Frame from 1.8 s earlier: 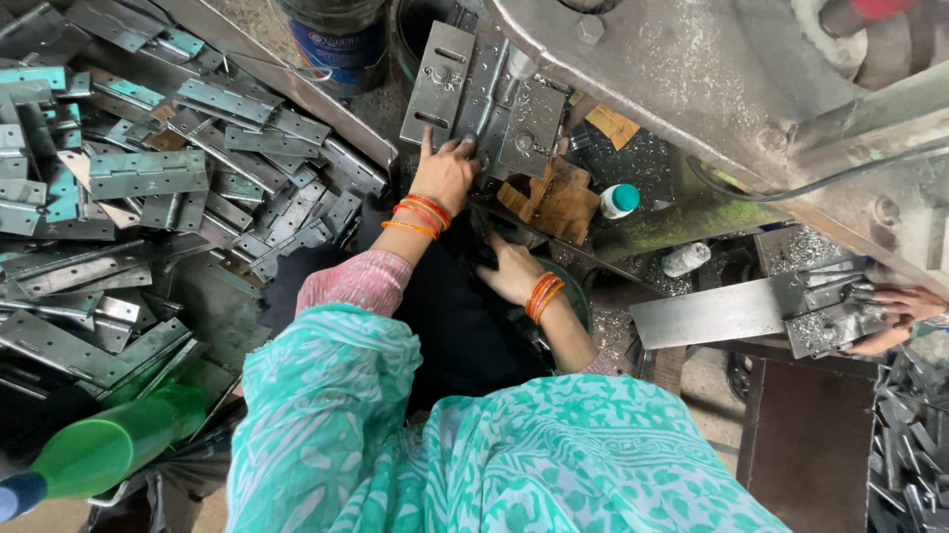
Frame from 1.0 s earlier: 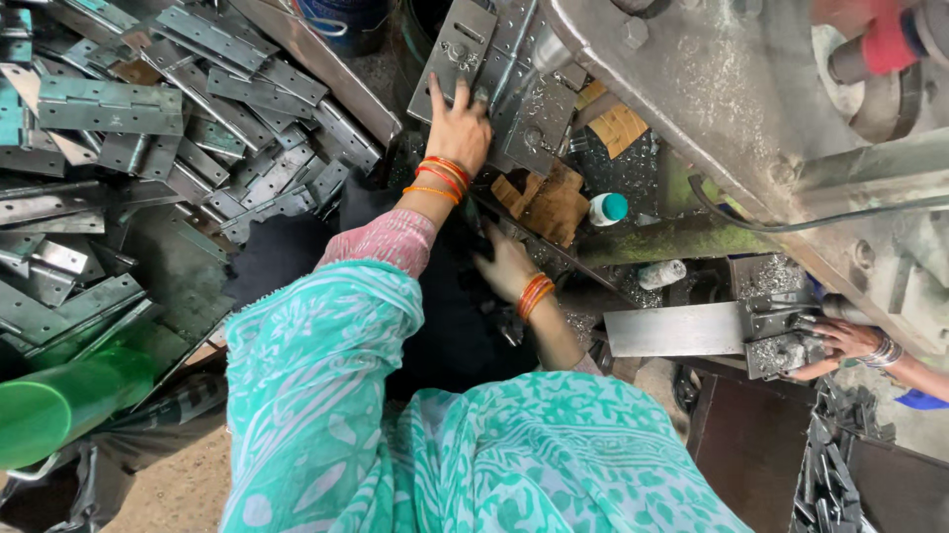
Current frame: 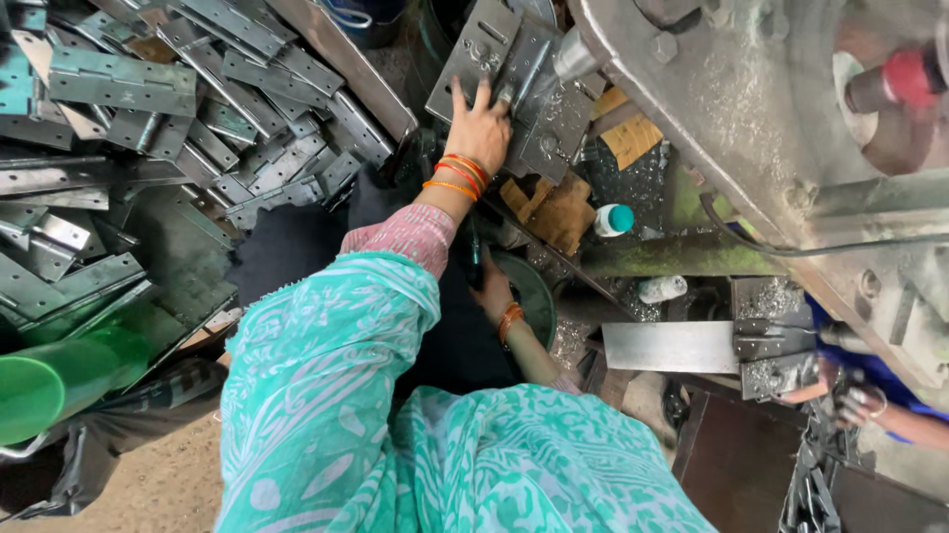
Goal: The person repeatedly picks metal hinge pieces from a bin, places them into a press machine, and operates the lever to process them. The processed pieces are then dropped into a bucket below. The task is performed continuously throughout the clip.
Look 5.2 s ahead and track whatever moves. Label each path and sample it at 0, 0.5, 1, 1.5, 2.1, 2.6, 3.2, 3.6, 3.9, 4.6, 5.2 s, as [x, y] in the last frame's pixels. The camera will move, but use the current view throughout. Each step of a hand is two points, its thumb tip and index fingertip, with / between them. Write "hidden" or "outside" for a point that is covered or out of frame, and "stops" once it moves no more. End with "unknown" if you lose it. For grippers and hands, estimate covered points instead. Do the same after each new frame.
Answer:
steel hinge: [526, 71] [536, 82] [514, 94] [507, 101] [501, 113] [500, 112] [549, 177] [531, 151] [506, 129] [515, 111] [512, 93]
bent metal press lever: [474, 258] [472, 274] [483, 238] [480, 235] [483, 240] [484, 238] [489, 238] [489, 238] [486, 243] [480, 253] [473, 260]
left hand: [508, 128]/[501, 119] [508, 126]/[505, 117] [494, 156]/[490, 151] [492, 159]/[484, 143] [495, 184]/[487, 168] [498, 185]/[490, 167] [543, 168]/[532, 153] [484, 121]/[477, 97] [493, 185]/[488, 156] [493, 151]/[489, 141] [493, 141]/[487, 134]
right hand: [468, 286]/[486, 239] [465, 296]/[479, 252] [477, 259]/[490, 227] [475, 259]/[489, 224] [473, 260]/[488, 225] [475, 259]/[488, 224] [553, 220]/[558, 198] [553, 195]/[561, 185] [507, 201]/[516, 158] [473, 287]/[490, 237] [466, 294]/[483, 246]

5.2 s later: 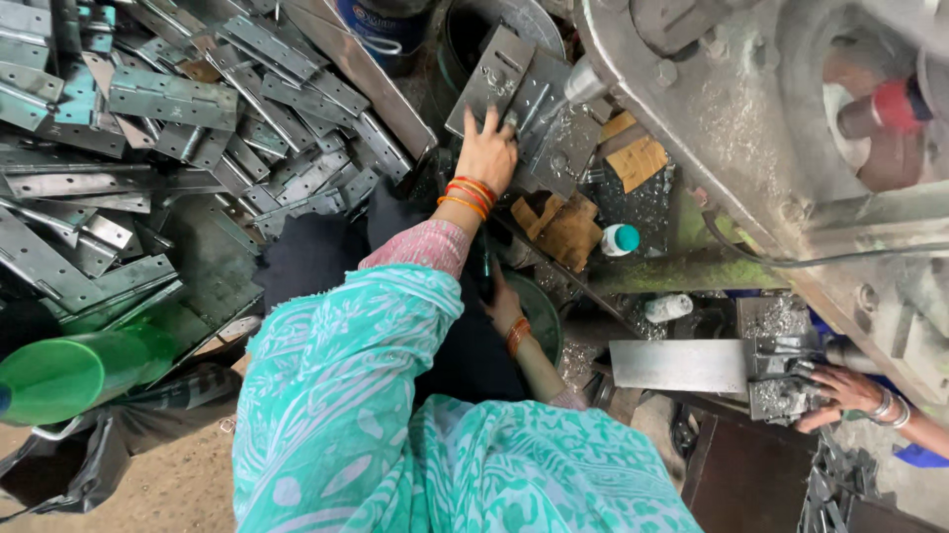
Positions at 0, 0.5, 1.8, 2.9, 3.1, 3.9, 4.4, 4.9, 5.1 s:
steel hinge: [531, 113] [546, 103] [543, 87] [543, 87] [543, 87] [543, 87] [543, 87] [543, 87] hidden
steel hinge: hidden hidden hidden hidden hidden [264, 176] [507, 138] [529, 139] [536, 125]
bent metal press lever: [486, 269] [485, 276] [500, 249] [503, 239] [512, 237] [507, 232] [513, 231] [525, 232] [517, 229]
left hand: [512, 155]/[506, 149] [526, 143]/[523, 136] [361, 148]/[351, 128] [276, 240]/[268, 220] [282, 239]/[265, 213] [249, 176]/[219, 136] [485, 128]/[478, 92] [500, 180]/[506, 159] [503, 159]/[501, 156]
right hand: [478, 302]/[497, 257] [476, 302]/[494, 259] [495, 267]/[508, 234] [503, 260]/[511, 237] [506, 254]/[514, 232] [499, 252]/[512, 234] [506, 252]/[517, 226] [516, 252]/[530, 224] [508, 251]/[529, 221]

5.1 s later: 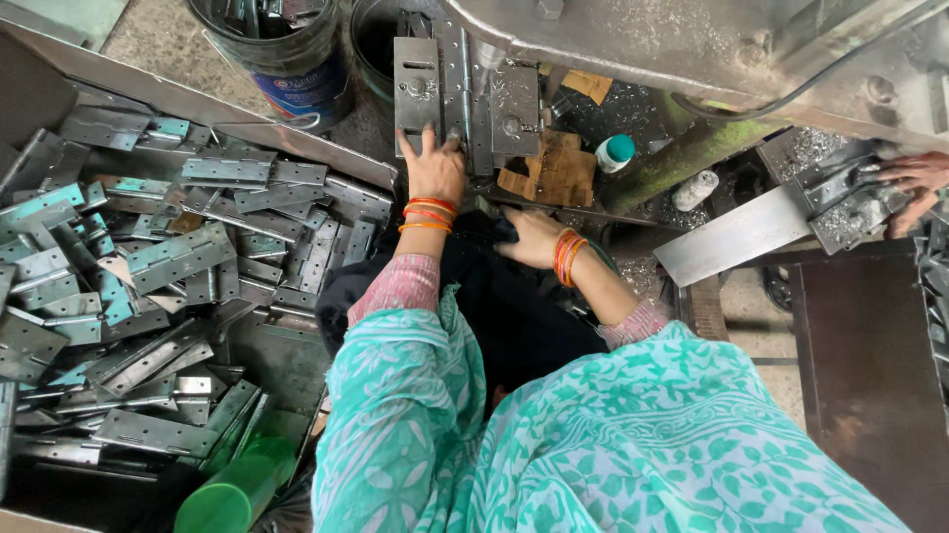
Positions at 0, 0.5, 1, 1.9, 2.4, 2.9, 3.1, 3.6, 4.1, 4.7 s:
steel hinge: [467, 118] [463, 122] [456, 90] [450, 76] [458, 74] [456, 80] [456, 90] [457, 112] [452, 128] [513, 149]
bent metal press lever: [500, 224] [496, 267] [490, 260] [484, 255] [487, 259] [485, 254] [490, 242] [487, 256] [483, 240] [493, 239]
left hand: [455, 168]/[453, 164] [454, 179]/[450, 162] [451, 139]/[447, 134] [454, 133]/[444, 128] [453, 126]/[449, 115] [450, 113]/[444, 107] unknown
right hand: [501, 248]/[508, 209] [496, 299]/[501, 248] [492, 282]/[496, 235] [491, 279]/[492, 234] [489, 286]/[490, 244] [492, 280]/[493, 236] [492, 274]/[497, 229] [493, 280]/[494, 246] [486, 263]/[491, 226] [523, 166]/[529, 150]

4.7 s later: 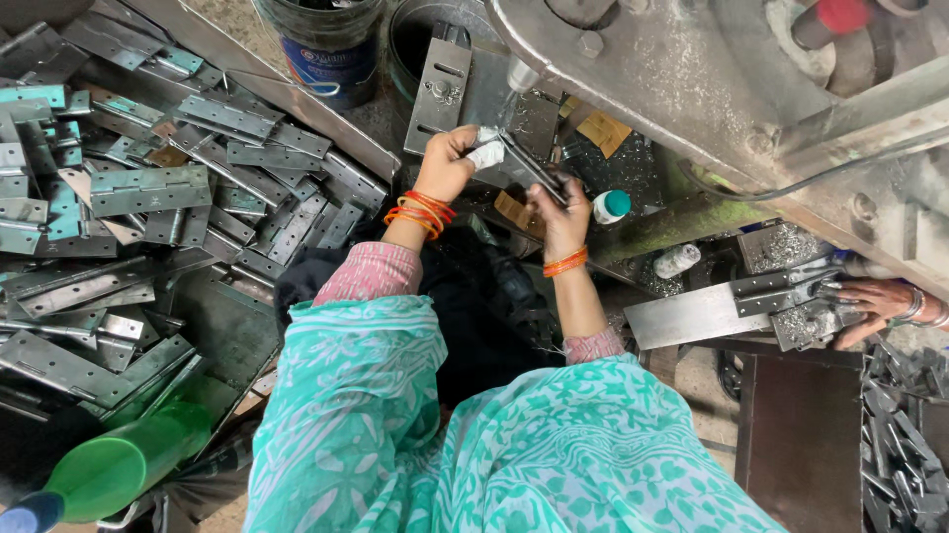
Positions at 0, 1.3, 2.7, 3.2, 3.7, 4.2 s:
steel hinge: [531, 166] [477, 109] [473, 93] [474, 72] [474, 71] [471, 86]
bent metal press lever: [489, 246] [481, 239] [462, 269] [468, 241] [464, 281] [460, 254]
left hand: [488, 155]/[488, 146] [465, 153]/[462, 144] [465, 140]/[461, 134] [468, 131]/[462, 128] [467, 130]/[457, 117] [279, 249]/[267, 234]
right hand: [535, 185]/[544, 172] [481, 269]/[493, 232] [464, 290]/[472, 253] [475, 265]/[476, 228] [465, 290]/[473, 253] [465, 270]/[468, 242]

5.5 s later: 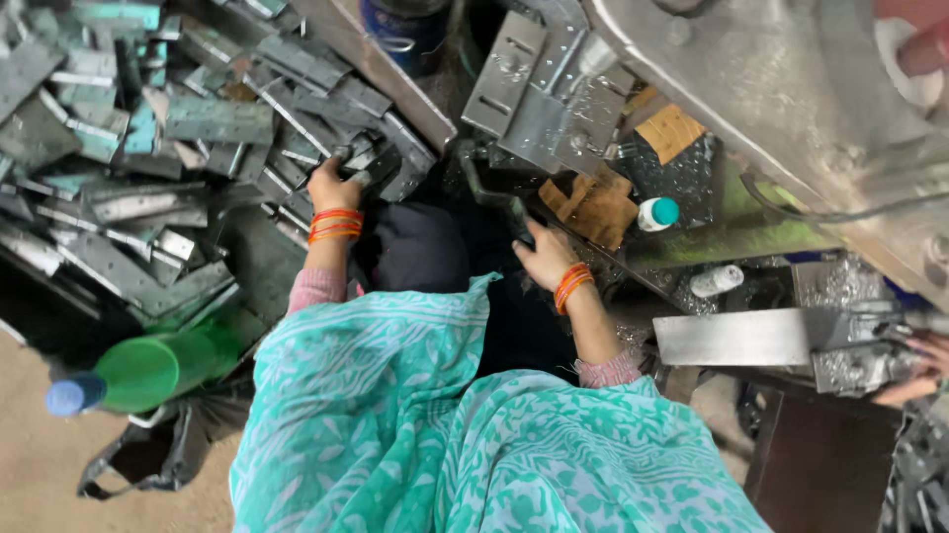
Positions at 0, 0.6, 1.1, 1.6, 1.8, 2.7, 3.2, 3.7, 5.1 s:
steel hinge: [372, 163] [567, 122] [582, 92] [575, 91] [569, 97] [585, 70] [592, 54] [576, 78] [555, 114]
bent metal press lever: [520, 222] [531, 222] [531, 230] [533, 229] [523, 249] [520, 251] [518, 253] [529, 227] hidden
left hand: [362, 174]/[344, 152] [537, 165]/[543, 147] [553, 151]/[558, 142] [550, 138]/[545, 129] [552, 136]/[547, 128] [561, 123]/[556, 115] [568, 99]/[563, 92] [555, 132]/[552, 122] [538, 156]/[534, 131]
right hand: [515, 243]/[525, 216] [525, 243]/[538, 215] [522, 264]/[538, 229] [525, 259]/[543, 220] [518, 269]/[535, 233] [507, 270]/[529, 236] [511, 264]/[530, 234] [523, 249]/[534, 222] [549, 181]/[559, 149]

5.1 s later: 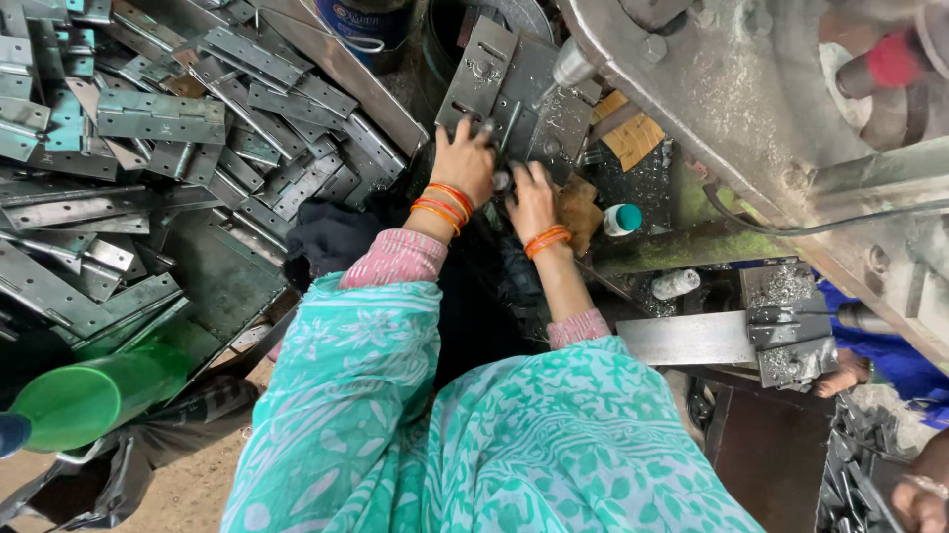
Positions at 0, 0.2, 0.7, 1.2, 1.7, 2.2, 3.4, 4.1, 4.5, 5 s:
steel hinge: [507, 133] [510, 127] [515, 122] [522, 104] [524, 89] [527, 82] [518, 77] [531, 60] [516, 81] [516, 81]
bent metal press lever: hidden [507, 221] [488, 268] [484, 269] [480, 267] [494, 248] [487, 247] [478, 264] [486, 258] [484, 254]
left hand: [494, 175]/[488, 151] [493, 175]/[491, 155] [496, 167]/[492, 158] [501, 147]/[495, 140] [510, 133]/[504, 129] [506, 139]/[499, 134] [482, 139]/[479, 131] [502, 125]/[500, 110] [480, 135]/[475, 112] [244, 250]/[218, 237]
right hand: [508, 198]/[515, 166] [503, 236]/[521, 206] [480, 286]/[500, 258] [471, 287]/[491, 253] [475, 287]/[494, 250] [487, 270]/[503, 240] [483, 267]/[494, 236] [473, 282]/[493, 247] [480, 273]/[492, 249] [480, 272]/[492, 248]

